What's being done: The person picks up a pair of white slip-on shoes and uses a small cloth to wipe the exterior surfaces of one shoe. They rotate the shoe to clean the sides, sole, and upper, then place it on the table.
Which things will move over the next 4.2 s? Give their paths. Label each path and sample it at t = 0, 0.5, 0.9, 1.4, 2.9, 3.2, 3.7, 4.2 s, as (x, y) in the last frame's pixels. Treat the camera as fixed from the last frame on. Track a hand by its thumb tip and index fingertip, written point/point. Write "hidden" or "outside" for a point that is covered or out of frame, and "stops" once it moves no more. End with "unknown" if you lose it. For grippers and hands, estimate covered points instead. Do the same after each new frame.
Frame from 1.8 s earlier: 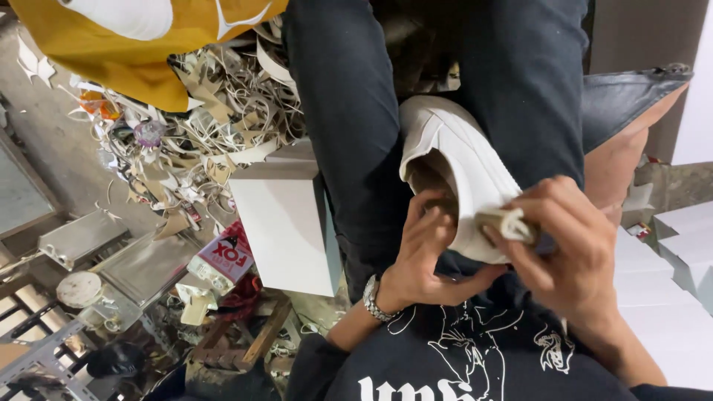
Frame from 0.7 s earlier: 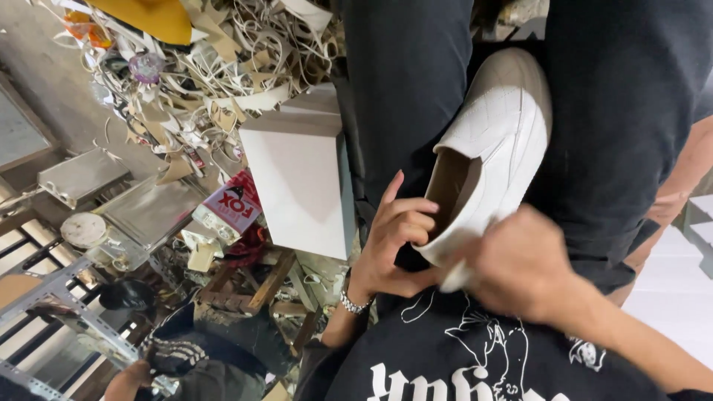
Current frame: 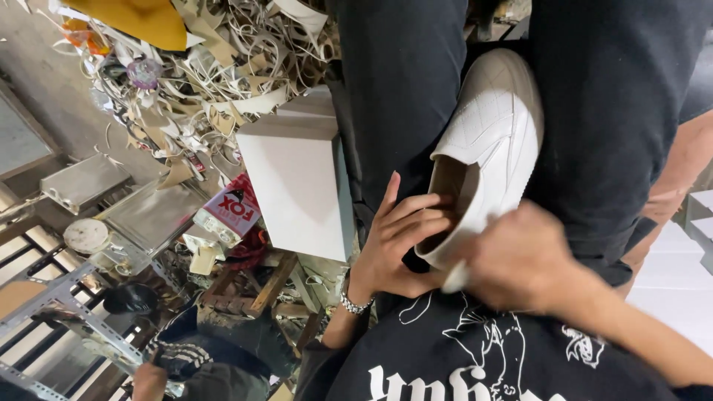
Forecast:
white slip-on shoe: (488, 159) (488, 162) (490, 169) (494, 170) (485, 178) (481, 175) (487, 178) (519, 182)
small folded beige cloth: (457, 273) (669, 139) (673, 156) (499, 235) (531, 164) (536, 126) (601, 117) (655, 126)
left hand: (455, 281)/(450, 226) (489, 305)/(476, 214) (520, 256)/(484, 191) (468, 176)/(485, 219) (420, 195)/(480, 167) (432, 205)/(486, 170) (441, 202)/(494, 168) (521, 226)/(525, 183)
right hand: (459, 264)/(467, 254) (637, 134)/(664, 122) (652, 151)/(672, 147) (514, 227)/(515, 217) (511, 159)/(537, 158) (521, 134)/(545, 147) (562, 115)/(593, 127) (642, 121)/(644, 129)

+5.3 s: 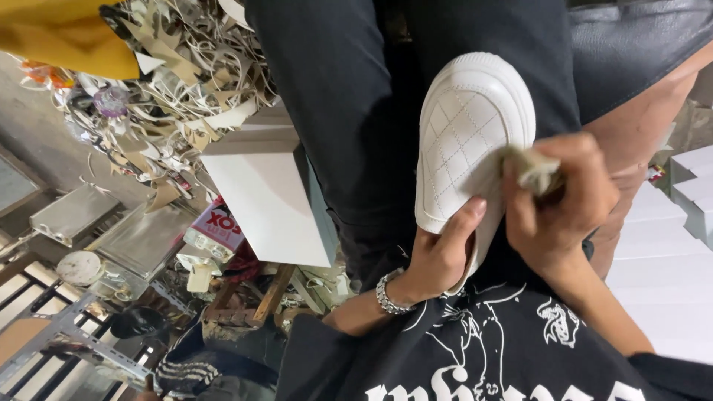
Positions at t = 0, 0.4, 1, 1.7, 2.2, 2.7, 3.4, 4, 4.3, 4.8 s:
white slip-on shoe: (470, 165) (475, 163) (468, 160) (462, 155) (466, 154) (458, 157) (463, 151) (436, 188) (417, 192) (274, 187)
small folded beige cloth: (533, 170) (645, 86) (523, 180) (514, 184) (522, 174) (509, 182) (514, 138) (614, 84) (683, 39) outside
left hand: (483, 211)/(480, 179) (480, 205)/(477, 160) (478, 204)/(483, 184) (465, 199)/(459, 163) (474, 199)/(473, 171) (468, 198)/(470, 169) (463, 190)/(469, 170) (400, 214)/(438, 172) (385, 236)/(419, 178) (338, 272)/(303, 157)
right hand: (514, 163)/(529, 164) (611, 89)/(630, 86) (511, 166)/(528, 171) (517, 170)/(531, 177) (508, 164)/(529, 172) (508, 155)/(526, 174) (503, 120)/(525, 138) (598, 79)/(611, 92) (663, 40)/(668, 43) outside

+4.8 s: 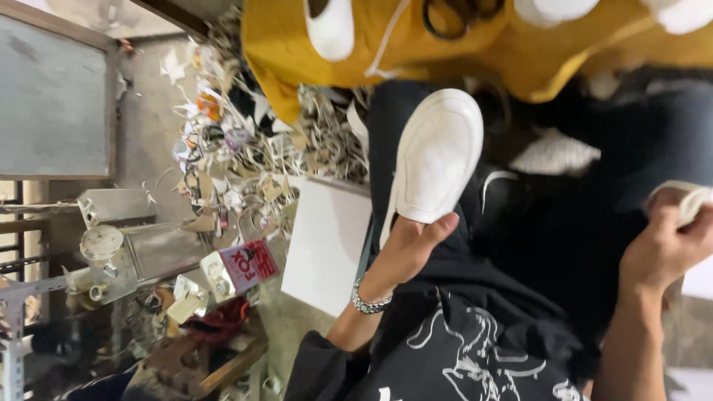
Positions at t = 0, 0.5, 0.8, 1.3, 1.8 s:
white slip-on shoe: (435, 167) (398, 24) (412, 53) (429, 146) (423, 4)
small folded beige cloth: (682, 200) (682, 206) (678, 203) (666, 201) (667, 199)
left hand: (456, 218)/(446, 167) (371, 8)/outside (366, 44)/(388, 25) (397, 84)/(420, 60) (355, 22)/outside
right hand: (672, 207)/(668, 204) (669, 205)/(665, 199) (667, 202)/(674, 207) (662, 233)/(670, 220) (660, 207)/(670, 205)

